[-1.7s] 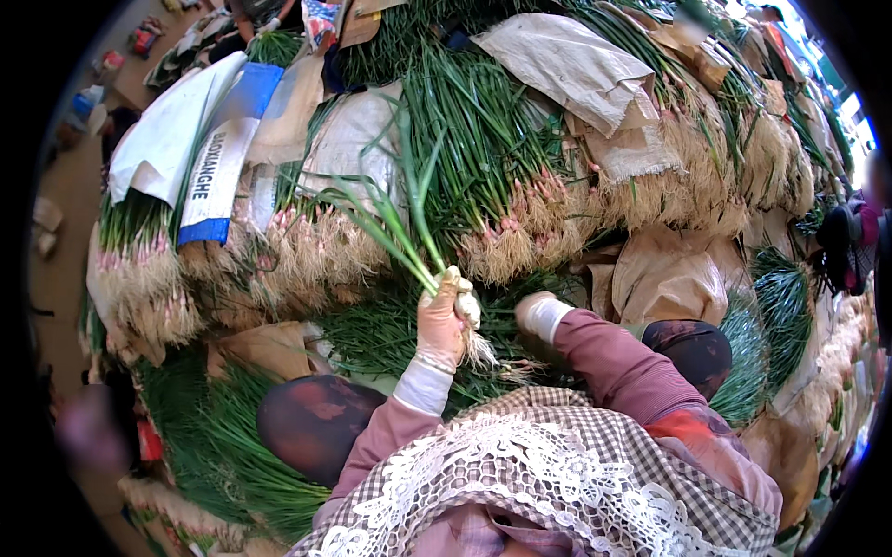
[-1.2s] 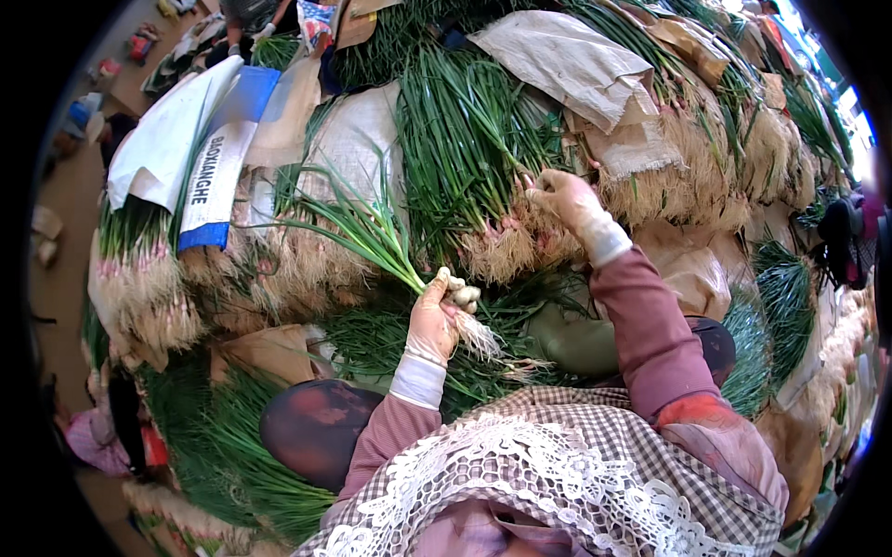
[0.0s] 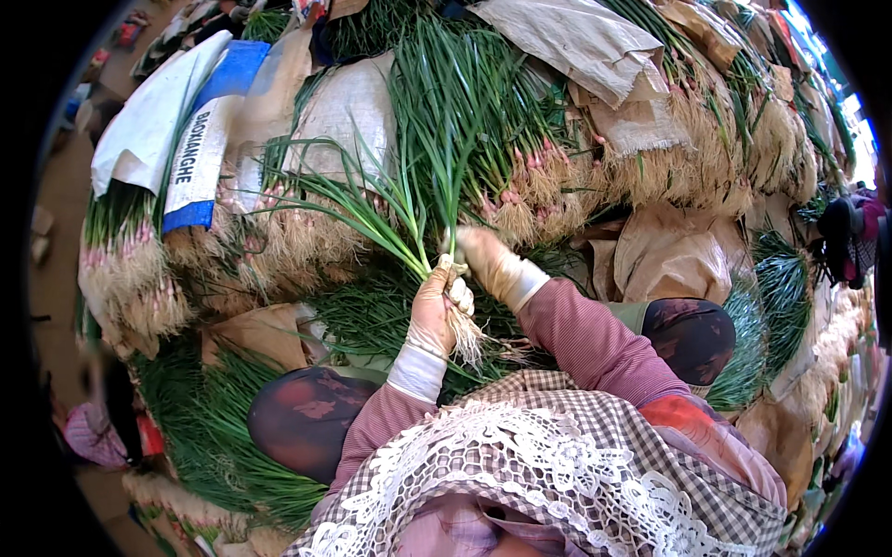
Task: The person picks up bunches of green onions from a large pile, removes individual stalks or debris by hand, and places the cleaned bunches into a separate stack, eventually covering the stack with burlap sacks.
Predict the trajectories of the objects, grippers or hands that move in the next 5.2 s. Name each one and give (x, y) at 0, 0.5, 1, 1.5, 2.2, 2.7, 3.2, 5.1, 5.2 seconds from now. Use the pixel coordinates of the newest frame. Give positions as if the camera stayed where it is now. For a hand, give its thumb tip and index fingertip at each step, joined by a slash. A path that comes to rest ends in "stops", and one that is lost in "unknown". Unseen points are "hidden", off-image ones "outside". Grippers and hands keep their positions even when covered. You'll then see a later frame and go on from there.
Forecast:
bunch of green onions: (415, 248) (399, 251) (405, 259) (412, 262) (370, 262) (390, 257) (402, 260) (394, 251) (397, 248)
left hand: (439, 260)/(458, 270) (444, 264)/(456, 263) (453, 262)/(458, 264) (454, 267)/(459, 270) (406, 261)/(408, 241) (435, 260)/(444, 256) (445, 286)/(444, 272) (438, 257)/(452, 268) (442, 256)/(454, 269)
right hand: (445, 231)/(440, 245) (479, 210)/(492, 202) (448, 240)/(458, 246) (470, 230)/(466, 243) (461, 238)/(468, 228) (479, 246)/(490, 244) (447, 221)/(424, 229) (454, 236)/(447, 246) (445, 225)/(438, 234)

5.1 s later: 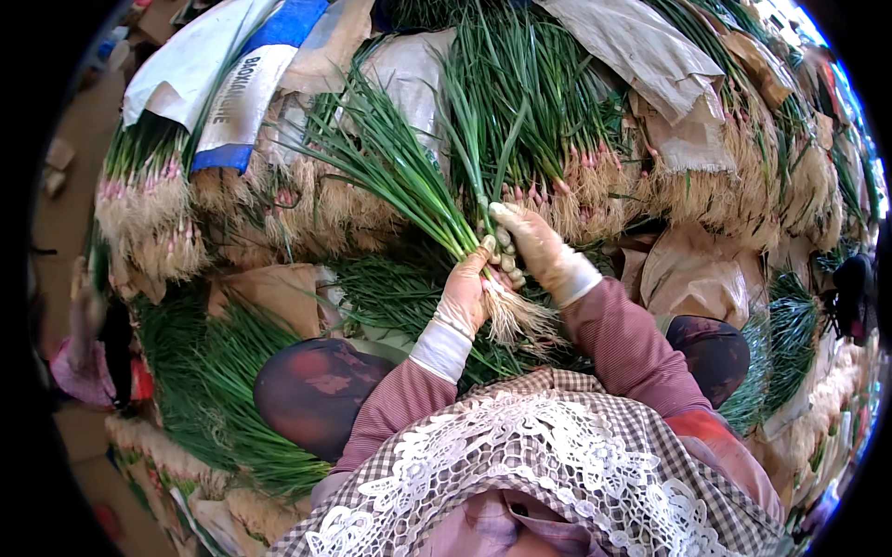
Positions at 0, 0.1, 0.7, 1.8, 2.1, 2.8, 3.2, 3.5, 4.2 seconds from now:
bunch of green onions: (440, 223) (444, 220) (439, 211) (438, 217) (429, 211) (443, 222) (462, 227) (448, 220) (447, 219)
left hand: (485, 237)/(498, 250) (489, 237)/(499, 251) (488, 241)/(505, 233) (474, 239)/(488, 236) (466, 230)/(481, 228) (477, 243)/(487, 244) (497, 256)/(505, 258) (472, 238)/(483, 239) (472, 248)/(485, 245)
right hand: (504, 219)/(494, 228) (497, 205)/(487, 214) (555, 173)/(554, 175) (497, 226)/(511, 221) (505, 200)/(510, 200) (491, 225)/(489, 230) (489, 214)/(496, 209) (507, 295)/(510, 291) (493, 258)/(496, 254)

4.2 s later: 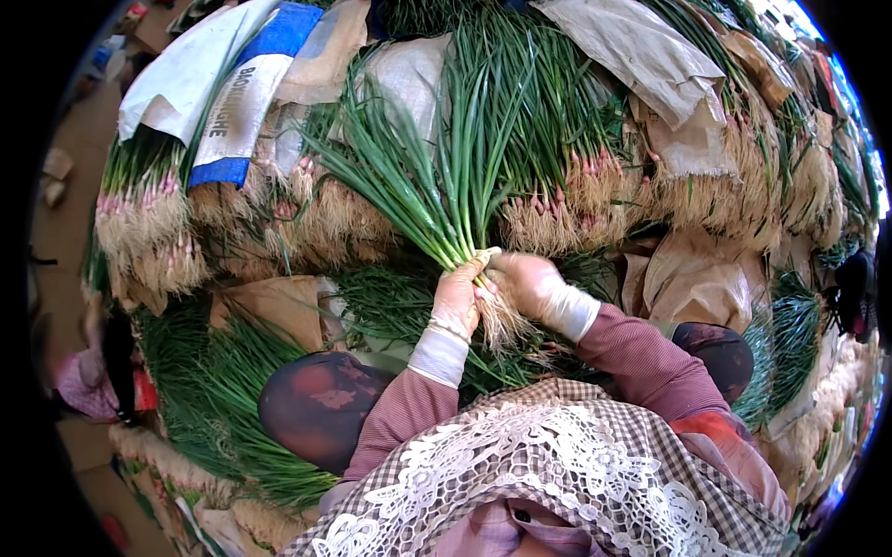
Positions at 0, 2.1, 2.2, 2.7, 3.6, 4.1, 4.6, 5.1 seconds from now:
bunch of green onions: (449, 230) (463, 227) (455, 226) (429, 217) (395, 227) (430, 233) stops
left hand: (474, 258)/(487, 254) (495, 257)/(504, 258) (488, 256)/(497, 259) (460, 250)/(471, 247) (437, 250)/(448, 246) (471, 262)/(478, 262) (453, 266)/(470, 255) (457, 261)/(467, 257)
right hand: (495, 268)/(498, 263) (500, 234)/(493, 240) (504, 273)/(514, 265) (543, 175)/(536, 183) (498, 203)/(506, 201) (471, 230)/(477, 235) (459, 214)/(467, 211) (480, 258)/(486, 263)

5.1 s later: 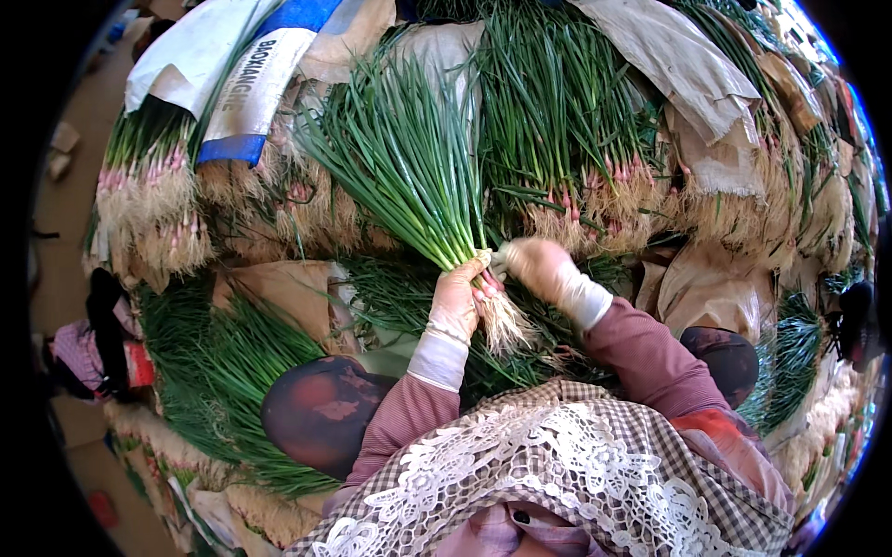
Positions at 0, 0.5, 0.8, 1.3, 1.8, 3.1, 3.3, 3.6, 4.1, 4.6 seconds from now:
bunch of green onions: (443, 227) (461, 222) (471, 225) (468, 221) (472, 226) (455, 216) (477, 225) (468, 222) stops
left hand: (476, 259)/(487, 256) (493, 254)/(509, 248) (503, 263)/(525, 254) (504, 255)/(516, 254) (504, 257)/(515, 262) (494, 248)/(514, 242) (510, 260)/(522, 259) (504, 257)/(522, 262) (501, 259)/(516, 264) (503, 269)/(522, 267)
right hand: (500, 257)/(504, 262) (521, 266)/(531, 257) (568, 198)/(575, 188) (527, 267)/(523, 261) (531, 203)/(520, 217) (543, 243)/(547, 236) (532, 234)/(532, 242) (526, 245)/(526, 251) (523, 280)/(532, 268) (536, 206)/(545, 205)

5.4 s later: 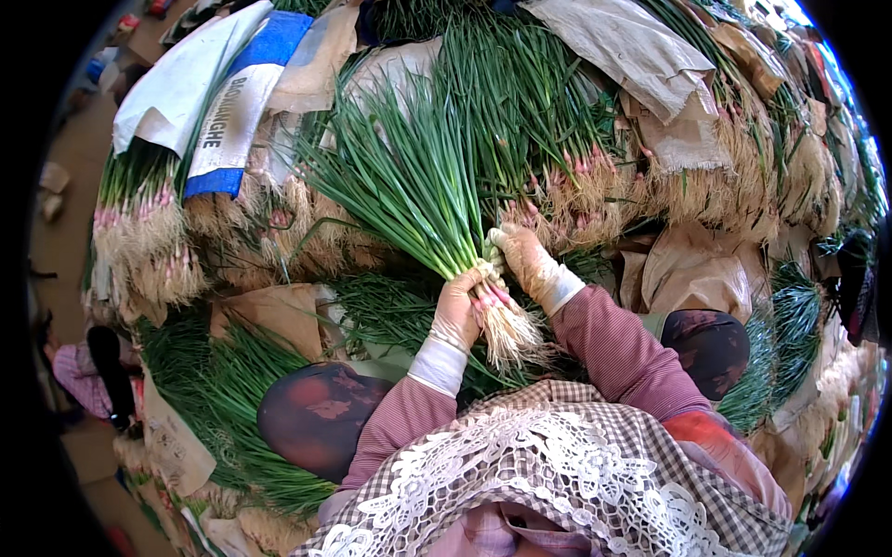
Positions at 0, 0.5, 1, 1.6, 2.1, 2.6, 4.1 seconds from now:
bunch of green onions: (440, 234) (463, 239) (427, 238) (443, 241) (412, 226) (426, 230) (409, 240)
left hand: (477, 270)/(492, 271) (493, 286)/(515, 275) (471, 267)/(487, 261) (473, 272)/(496, 265) (453, 255)/(468, 247) (461, 259)/(478, 254) (441, 274)/(463, 261)
right hand: (495, 234)/(489, 241) (527, 211)/(534, 201) (498, 251)/(499, 269) (510, 241)/(516, 230) (516, 223)/(517, 218) (588, 166)/(595, 163) (484, 283)/(477, 266)

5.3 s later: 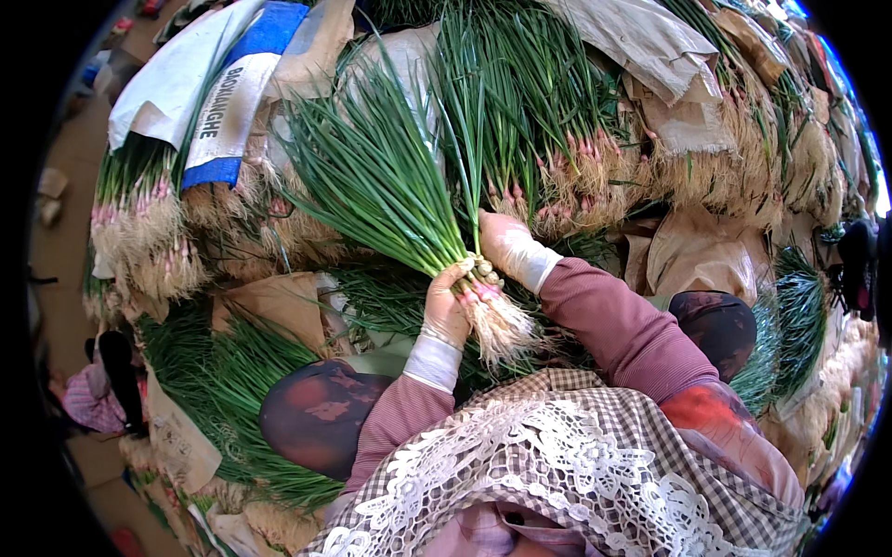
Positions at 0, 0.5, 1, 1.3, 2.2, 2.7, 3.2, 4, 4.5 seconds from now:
bunch of green onions: (424, 230) (437, 227) (413, 222) (408, 225) (425, 229) (425, 227) (419, 223) (408, 217) (416, 222)
left hand: (458, 262)/(472, 257) (468, 267)/(495, 250) (451, 251)/(460, 246) (451, 248)/(462, 242) (450, 261)/(479, 247) (456, 247)/(478, 239) (446, 252)/(467, 245) (431, 254)/(453, 238) (446, 245)/(462, 236)
right hand: (482, 226)/(478, 220) (506, 178)/(517, 174) (505, 184)/(513, 185) (487, 229)/(496, 222) (491, 192)/(501, 187) (496, 236)/(496, 244) (499, 238)/(501, 238) (507, 195)/(519, 190) (499, 278)/(498, 267)

